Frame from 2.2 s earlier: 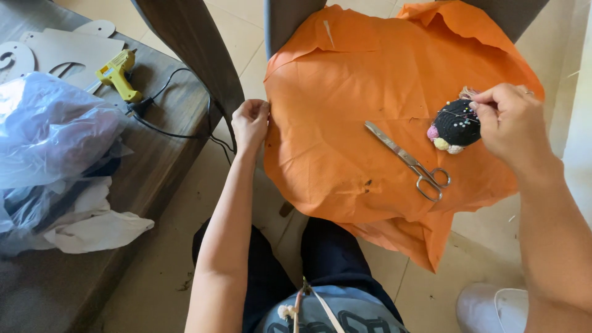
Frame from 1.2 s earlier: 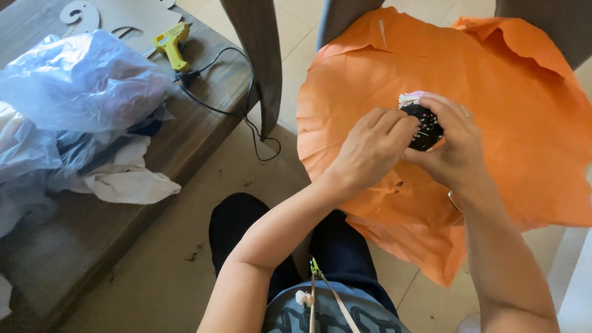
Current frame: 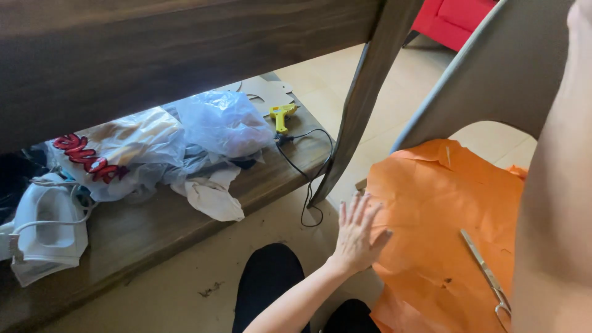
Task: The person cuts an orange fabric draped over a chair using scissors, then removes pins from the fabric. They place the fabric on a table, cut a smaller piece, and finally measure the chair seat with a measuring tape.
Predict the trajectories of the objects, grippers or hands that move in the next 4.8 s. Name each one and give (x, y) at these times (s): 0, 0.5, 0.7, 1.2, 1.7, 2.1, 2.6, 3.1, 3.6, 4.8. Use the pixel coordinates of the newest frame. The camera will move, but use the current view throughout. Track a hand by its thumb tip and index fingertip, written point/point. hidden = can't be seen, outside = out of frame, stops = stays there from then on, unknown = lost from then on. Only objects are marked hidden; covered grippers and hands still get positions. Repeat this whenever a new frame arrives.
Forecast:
metal scissors: (490, 279) (490, 279) (490, 279) (542, 295) (520, 271) (494, 269) (484, 248) outside outside outside
large orange fabric: (449, 236) (449, 236) (449, 236) (449, 236) (449, 236) (449, 236) (449, 236) (449, 236) (449, 236) (434, 264)
left hand: (391, 231)/(378, 202) (415, 270)/(418, 232) (416, 273)/(417, 234) (420, 271)/(416, 233) (443, 286)/(444, 233) (437, 298)/(439, 233) (415, 283)/(391, 255) outside (387, 280)/(368, 257) (448, 216)/(460, 193)

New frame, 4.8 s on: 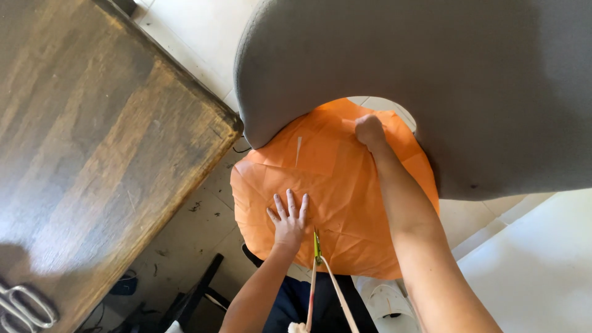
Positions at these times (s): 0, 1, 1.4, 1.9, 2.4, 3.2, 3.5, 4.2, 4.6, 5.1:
metal scissors: (20, 307) (20, 307) (20, 307) (20, 307) (20, 307) (20, 307) (20, 307) (20, 307) (20, 307) (0, 304)
large orange fabric: (335, 190) (331, 201) (331, 201) (329, 202) (304, 267) outside outside outside outside outside
left hand: (297, 214)/(308, 195) (266, 229)/(233, 222) (270, 258)/(270, 257) (266, 266)/(267, 259) (236, 311)/(240, 301) outside outside outside outside outside
right hand: (357, 119)/(360, 123) (311, 118)/(327, 90) (307, 122)/(309, 118) (310, 121)/(314, 119) (338, 218)/(338, 224) outside outside outside outside outside

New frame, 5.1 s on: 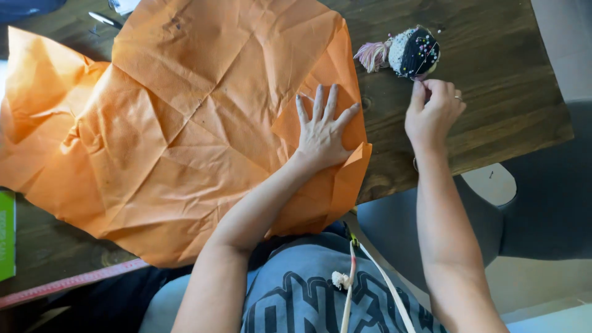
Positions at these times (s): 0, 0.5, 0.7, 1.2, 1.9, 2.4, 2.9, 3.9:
black pincushion with pink tassel: (412, 53) (402, 46) stops
metal scissors: (421, 127) (420, 127) (412, 150) (388, 202) (346, 186) (344, 181) (339, 176) (384, 193)
left hand: (358, 152)/(357, 107) (368, 149)/(357, 114) (366, 167)/(355, 113) (364, 173)/(351, 119) (339, 139)/(345, 119) (337, 144)/(344, 119) (338, 147)/(343, 119) (326, 184)/(344, 137)
right hand: (417, 85)/(425, 85) (408, 147)/(413, 139) (416, 178)/(410, 165) (409, 244)/(378, 221) (329, 198)/(324, 195) (331, 186)/(322, 187) (328, 178)/(319, 184) (387, 222)/(398, 211)

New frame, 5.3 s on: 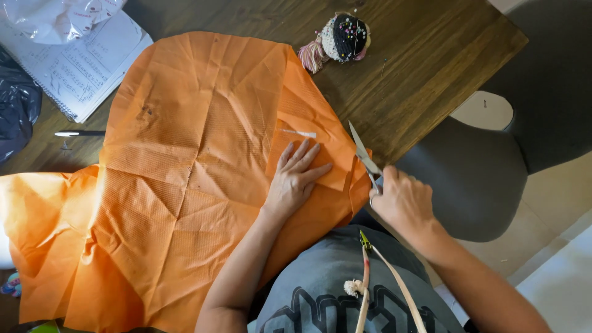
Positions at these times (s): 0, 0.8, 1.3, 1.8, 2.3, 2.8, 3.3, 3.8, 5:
metal scissors: (370, 165) (369, 187) (363, 173) (367, 192) (364, 174) (360, 169) (353, 156) (347, 146) (341, 131)
left hand: (316, 173)/(332, 166) (344, 211)/(334, 189) (352, 186)/(327, 139) (355, 210)/(331, 157) (353, 187)/(339, 143) (348, 171)/(327, 128) (347, 174)/(324, 127) (345, 172)/(325, 127) (325, 171)/(326, 129)
right hand: (375, 194)/(389, 181) (379, 210)/(386, 207) (370, 198)/(379, 189) (382, 222)/(382, 212) (374, 198)/(378, 192) (369, 195)/(374, 190) (365, 177)/(370, 169) (357, 168)/(362, 162) (353, 152)/(355, 152)

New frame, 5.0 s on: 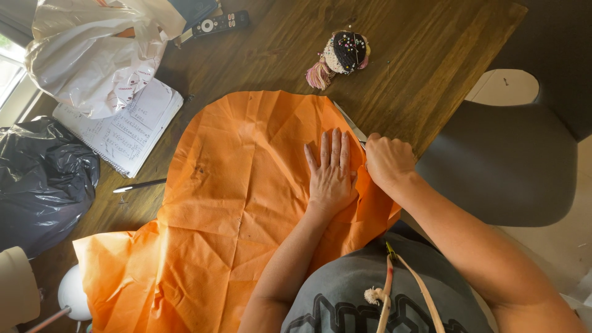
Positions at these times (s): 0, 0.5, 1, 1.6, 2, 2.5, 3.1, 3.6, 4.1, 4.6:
metal scissors: (359, 134) (370, 141) (493, 134) (457, 59) (392, 45) (361, 60) (367, 46) (347, 80) (346, 82) (364, 44)
small orange fabric piece: hidden hidden (423, 105) (426, 90) (417, 94) (404, 101) (407, 102) (399, 104) stops
left hand: (352, 175)/(345, 135) (341, 145)/(318, 139) (399, 112)/(393, 89) (394, 174)/(375, 136) (424, 131)/(407, 99) (391, 122)/(395, 100) (387, 121)/(387, 114) (388, 130)/(384, 122) (385, 127)/(377, 118) (388, 122)/(387, 118)
right hand: (375, 152)/(378, 152) (381, 167)/(389, 161) (476, 154)/(486, 150) (498, 77)/(471, 64) (424, 54)/(407, 52) (373, 71)/(362, 63) (401, 32)/(369, 43) (373, 55)/(365, 67) (378, 53)/(364, 64) (403, 8)/(378, 33)

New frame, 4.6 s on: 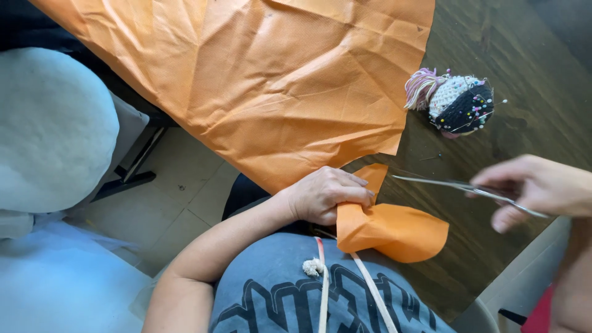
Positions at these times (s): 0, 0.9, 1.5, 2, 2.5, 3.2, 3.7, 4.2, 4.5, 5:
black pincushion with pink tassel: (460, 105) (460, 105) (504, 27) (513, 29) stops
metal scissors: (470, 190) (531, 80) (524, 145) stops
large orange fabric: (264, 69) (264, 69) (264, 69) (264, 69) (264, 69) outside outside outside (261, 22) outside
small orange fabric piece: (388, 225) (339, 180) (346, 168) (416, 159) (557, 47) stops
left hand: (363, 212)/(367, 209) (313, 176)/(312, 172) (335, 154)/(341, 154) (331, 160)/(345, 122) (313, 144)/(309, 88) (189, 34)/(180, 25) (229, 17)/outside (146, 36)/(168, 44) outside outside
right hand: (495, 233)/(469, 200) (486, 124)/(535, 90) (478, 51)/(555, 1) (458, 158)/(482, 128) (419, 136)/(456, 122) unknown

